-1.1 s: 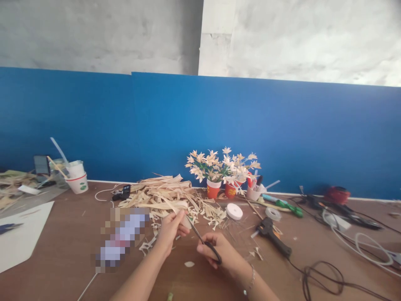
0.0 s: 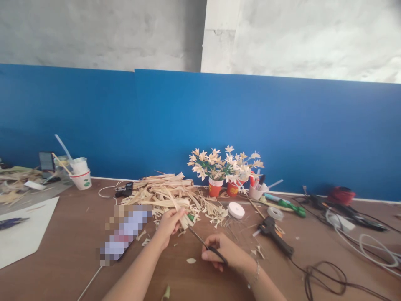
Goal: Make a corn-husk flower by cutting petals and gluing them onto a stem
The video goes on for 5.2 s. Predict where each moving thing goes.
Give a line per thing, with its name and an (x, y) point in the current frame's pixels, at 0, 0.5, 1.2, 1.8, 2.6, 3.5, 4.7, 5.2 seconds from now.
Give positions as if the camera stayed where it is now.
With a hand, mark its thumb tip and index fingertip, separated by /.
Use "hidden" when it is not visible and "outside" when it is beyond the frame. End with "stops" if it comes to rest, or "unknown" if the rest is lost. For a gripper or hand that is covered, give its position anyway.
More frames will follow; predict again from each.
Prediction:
black-handled scissors: (206, 245) (206, 246) (206, 242) (207, 239) (210, 240) (210, 245) (213, 233) (217, 225)
narrow corn husk strip: (182, 219) (183, 218) (185, 217) (188, 215) (185, 216) (186, 225) (188, 218) (195, 223)
left hand: (186, 208)/(189, 214) (189, 210)/(191, 217) (186, 208)/(189, 213) (187, 208)/(187, 220) (185, 208)/(182, 216) (193, 218)/(190, 224) (189, 211)/(187, 217) (201, 223)/(200, 226)
right hand: (201, 257)/(205, 256) (200, 258)/(204, 258) (201, 253)/(204, 252) (200, 249)/(205, 248) (205, 250)/(208, 250) (206, 257)/(208, 256) (206, 237)/(209, 239) (205, 226)/(211, 222)

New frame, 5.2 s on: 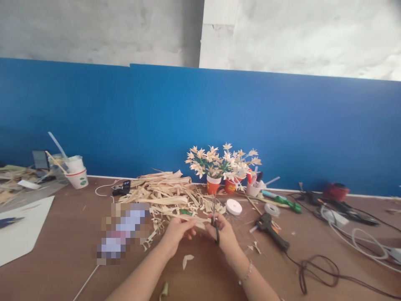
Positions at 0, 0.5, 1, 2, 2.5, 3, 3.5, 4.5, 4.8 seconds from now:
black-handled scissors: (215, 222) (200, 235) (201, 232) (212, 222) (200, 237) (200, 236) (200, 236) stops
narrow corn husk strip: (193, 220) (186, 216) (186, 214) (195, 222) (184, 212) stops
left hand: (198, 220)/(198, 223) (187, 212)/(187, 211) (190, 214)/(190, 212) (199, 219)/(198, 222) (183, 205)/(184, 209) (184, 206)/(185, 211) (183, 206)/(184, 211) (185, 205)/(188, 208) (185, 206)/(189, 210)
right hand: (202, 223)/(209, 220) (191, 240)/(196, 238) (192, 232)/(198, 236) (201, 226)/(207, 221) (192, 239)/(197, 241) (192, 240)/(196, 241) (192, 240)/(197, 242) (195, 241)/(200, 244) (197, 245)/(202, 247)

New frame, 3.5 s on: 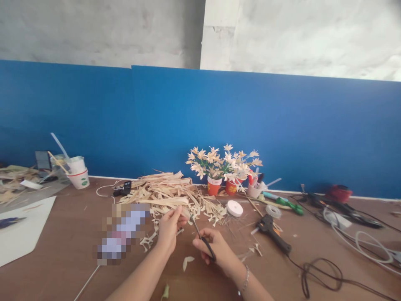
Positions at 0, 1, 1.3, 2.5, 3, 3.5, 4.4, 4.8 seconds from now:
black-handled scissors: (200, 237) (202, 237) (203, 239) (204, 247) (204, 246) (204, 246) (204, 241) (204, 240)
left hand: (184, 206)/(184, 212) (185, 206)/(188, 208) (186, 207)/(189, 211) (186, 207)/(187, 216) (185, 207)/(182, 220) (187, 209)/(187, 218) (186, 207)/(184, 217) (185, 207)/(188, 211)
right hand: (193, 241)/(197, 243) (195, 242)/(201, 245) (197, 246)/(203, 249) (198, 257)/(203, 256) (197, 258)/(202, 256) (198, 259)/(204, 255) (197, 251)/(204, 249) (197, 250)/(203, 248)

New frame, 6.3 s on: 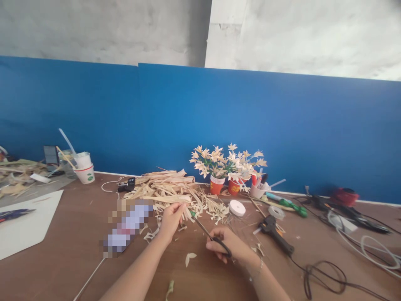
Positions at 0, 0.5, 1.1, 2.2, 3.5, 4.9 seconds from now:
black-handled scissors: (211, 237) (210, 240) (209, 240) (219, 222) (218, 224) (216, 225)
narrow corn husk strip: (185, 212) (187, 216) (188, 220) (192, 224) (197, 222) (187, 218)
left hand: (187, 204)/(188, 209) (192, 209)/(192, 218) (194, 211)/(192, 222) (197, 216)/(195, 227) (201, 224)/(199, 231) (177, 205)/(179, 202)
right hand: (205, 246)/(210, 246) (203, 248)/(208, 249) (203, 250)/(208, 250) (214, 226)/(216, 232) (212, 228)/(216, 233) (210, 228)/(214, 234)

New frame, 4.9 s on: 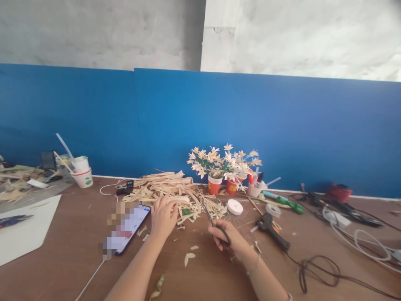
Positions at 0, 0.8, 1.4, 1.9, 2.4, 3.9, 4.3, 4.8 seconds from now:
black-handled scissors: (214, 224) (222, 221) (227, 218) (224, 219) (226, 225) (206, 238) (220, 220) (215, 222)
wide tapered corn husk: (174, 200) (198, 201) (205, 212) (204, 215) (210, 206) (189, 212) (191, 214) (181, 211)
left hand: (175, 206)/(177, 203) (188, 213)/(194, 212) (197, 220)/(199, 224) (195, 220)/(199, 223) (188, 209)/(186, 208) (198, 215)/(195, 223) (202, 224)/(201, 218) (192, 210)/(191, 209)
right hand: (208, 228)/(212, 234) (211, 218)/(216, 212) (219, 215)/(222, 211) (214, 217)/(219, 213) (223, 221)/(224, 214) (205, 239)/(200, 221) (209, 222)/(213, 216) (206, 222)/(205, 220)

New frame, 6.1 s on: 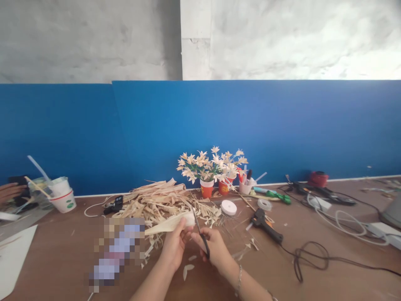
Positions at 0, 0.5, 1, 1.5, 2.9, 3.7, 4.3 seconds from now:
black-handled scissors: (200, 233) (210, 226) (208, 224) (197, 243) (196, 244) stops
wide tapered corn husk: (173, 223) (184, 223) (184, 224) (165, 218) (169, 219) (171, 217) (172, 216)
left hand: (186, 220)/(185, 219) (197, 226)/(197, 231) (193, 218)/(194, 227) (174, 210)/(174, 214) (177, 212)/(178, 221) (180, 212)/(180, 213) (181, 213)/(181, 214)
right hand: (190, 235)/(197, 242) (198, 232)/(203, 226) (199, 231)/(201, 225) (189, 247)/(191, 249) (186, 248)/(194, 254) (190, 252)/(196, 259) (191, 254)/(196, 261)

